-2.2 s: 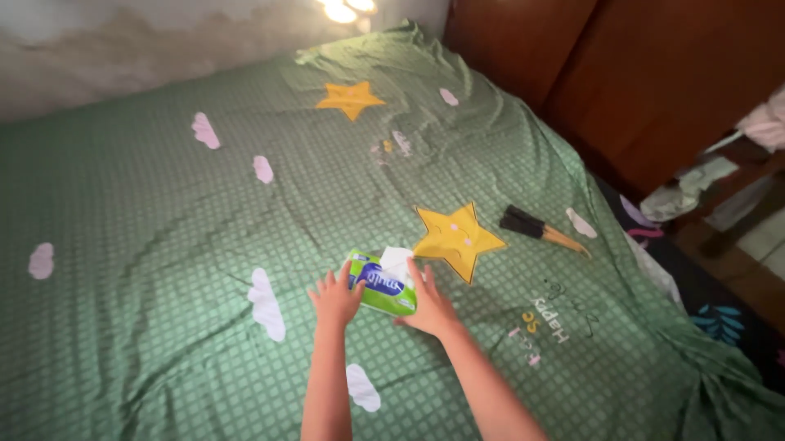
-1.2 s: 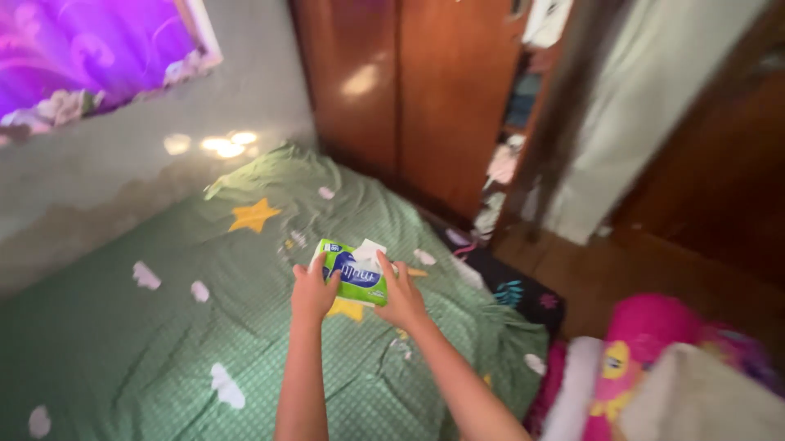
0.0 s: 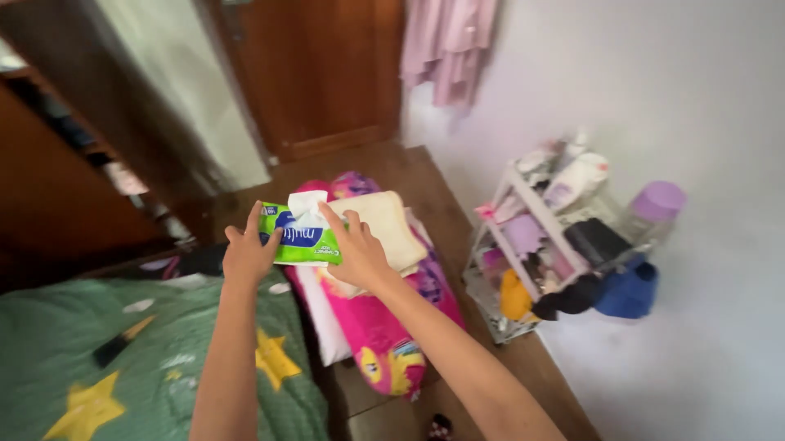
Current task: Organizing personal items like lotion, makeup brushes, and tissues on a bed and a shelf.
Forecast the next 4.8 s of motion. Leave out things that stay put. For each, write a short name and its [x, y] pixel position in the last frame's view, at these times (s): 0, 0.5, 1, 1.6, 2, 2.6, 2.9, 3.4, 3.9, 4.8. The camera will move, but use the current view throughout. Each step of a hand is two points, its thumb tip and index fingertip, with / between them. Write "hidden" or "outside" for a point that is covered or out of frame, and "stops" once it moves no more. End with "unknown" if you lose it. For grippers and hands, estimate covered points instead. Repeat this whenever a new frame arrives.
green tissue pack: [300, 234] [422, 216] [483, 215] [550, 190] [647, 149] [689, 138] [673, 153] [640, 170] [627, 192] [617, 210]
left hand: [281, 231]/[255, 202] [399, 211]/[382, 181] [459, 208]/[448, 179] [517, 181]/[504, 160] [595, 160]/[579, 125] [624, 166]/[603, 137] [623, 180]/[612, 145] [594, 209]/[580, 188] [582, 247]/[560, 229] [592, 257]/[559, 240]
right hand: [331, 267]/[321, 203] [447, 251]/[454, 192] [500, 247]/[520, 196] [568, 225]/[593, 172] [675, 178]/[696, 115] [733, 152]/[729, 92] [703, 158]/[696, 120] [672, 173]/[663, 153] [658, 195]/[646, 177] [643, 214]/[632, 197]

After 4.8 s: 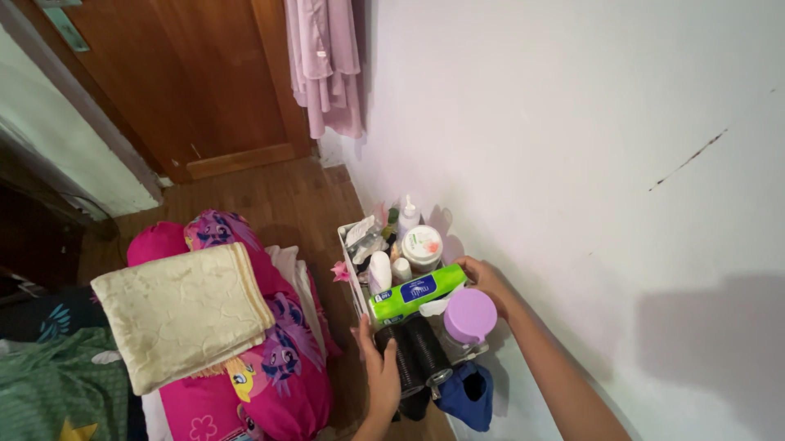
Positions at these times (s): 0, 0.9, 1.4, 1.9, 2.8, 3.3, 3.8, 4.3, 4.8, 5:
green tissue pack: [418, 292] [409, 310] stops
left hand: [393, 342]/[364, 318] [372, 342]/[352, 316] [256, 345]/[215, 327] outside outside outside outside outside outside outside
right hand: [454, 294]/[448, 271] [495, 264]/[486, 237] [361, 250]/[354, 203] [116, 370]/[76, 309] outside outside outside outside outside outside

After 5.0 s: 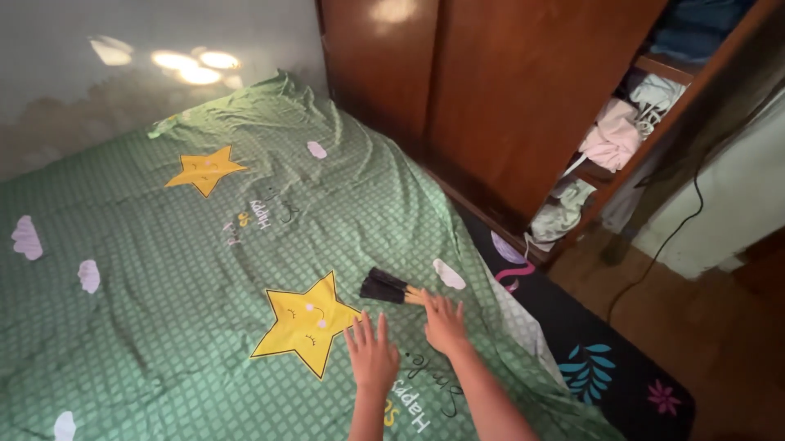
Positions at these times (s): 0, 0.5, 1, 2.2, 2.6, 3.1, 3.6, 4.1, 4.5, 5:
black and bamboo folding fan: [404, 293] [400, 308] [436, 301] hidden hidden hidden hidden hidden hidden hidden
left hand: [393, 345]/[379, 313] [398, 345]/[386, 308] [412, 352]/[437, 276] unknown
right hand: [425, 327]/[424, 290] [427, 344]/[426, 330] [462, 361]/[458, 339] unknown

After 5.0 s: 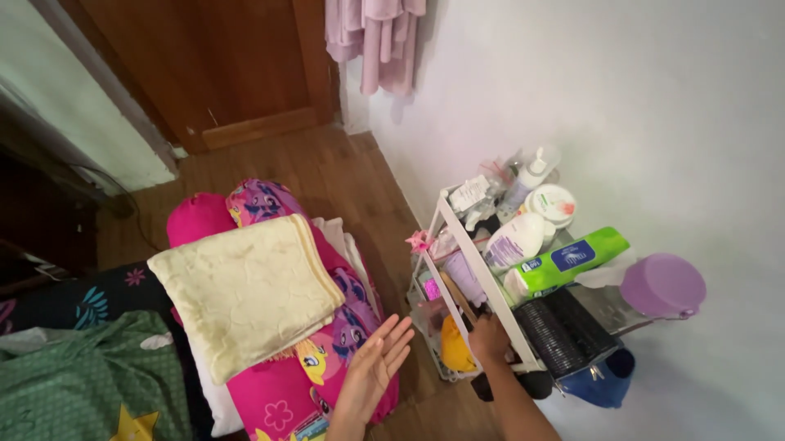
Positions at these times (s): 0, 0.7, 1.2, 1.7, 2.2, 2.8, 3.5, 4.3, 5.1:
black and bamboo folding fan: [461, 303] [449, 306] [443, 323] hidden hidden hidden hidden hidden hidden
left hand: [379, 339]/[396, 318] [351, 347]/[378, 325] [381, 371]/[346, 325] [293, 410]/[234, 370] outside outside unknown
right hand: [479, 329]/[484, 321] [456, 336]/[464, 307] [440, 362]/[445, 319] [343, 370]/[349, 301] outside unknown

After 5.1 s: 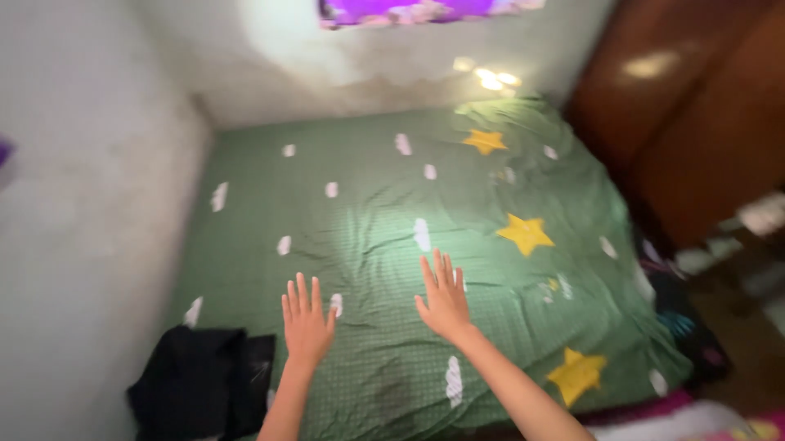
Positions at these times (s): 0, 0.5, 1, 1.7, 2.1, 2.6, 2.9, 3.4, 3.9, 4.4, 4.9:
green star-patterned bed sheet: [411, 239] [411, 239] [411, 239] [411, 239] [411, 239] [411, 239] [411, 239] [411, 239] [411, 239] [462, 247] [511, 250]
left hand: [335, 309]/[314, 280] [465, 287]/[451, 255] [564, 294]/[554, 258] [614, 284]/[610, 246] [632, 269]/[629, 234] [638, 266]/[629, 235] [668, 266]/[656, 237] [690, 270]/[672, 245] [632, 303]/[616, 284] [630, 317]/[615, 297] [669, 309]/[658, 287]
right hand: [417, 299]/[425, 257] [545, 308]/[565, 269] [665, 334]/[703, 299] [727, 345]/[776, 317] [746, 341]/outside [736, 320]/[765, 290] [746, 293]/[768, 261] [724, 269]/[732, 236] [636, 317]/[636, 292] [619, 341]/[613, 322] [675, 341]/[656, 336]

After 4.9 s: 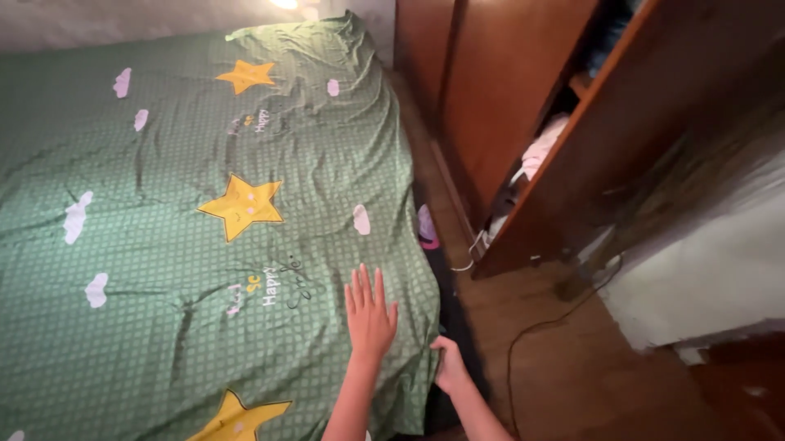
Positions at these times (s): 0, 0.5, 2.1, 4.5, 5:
green star-patterned bed sheet: [159, 227] [162, 231] [157, 232] [85, 200] [85, 200]
left hand: [396, 302]/[375, 269] [405, 299]/[383, 267] [439, 413]/[427, 391] [325, 388]/[306, 368] [274, 280]/[210, 242]
right hand: [433, 344]/[418, 336] [492, 353]/[482, 360] [502, 405]/[497, 397] [475, 348]/[496, 326] [403, 224]/[432, 161]

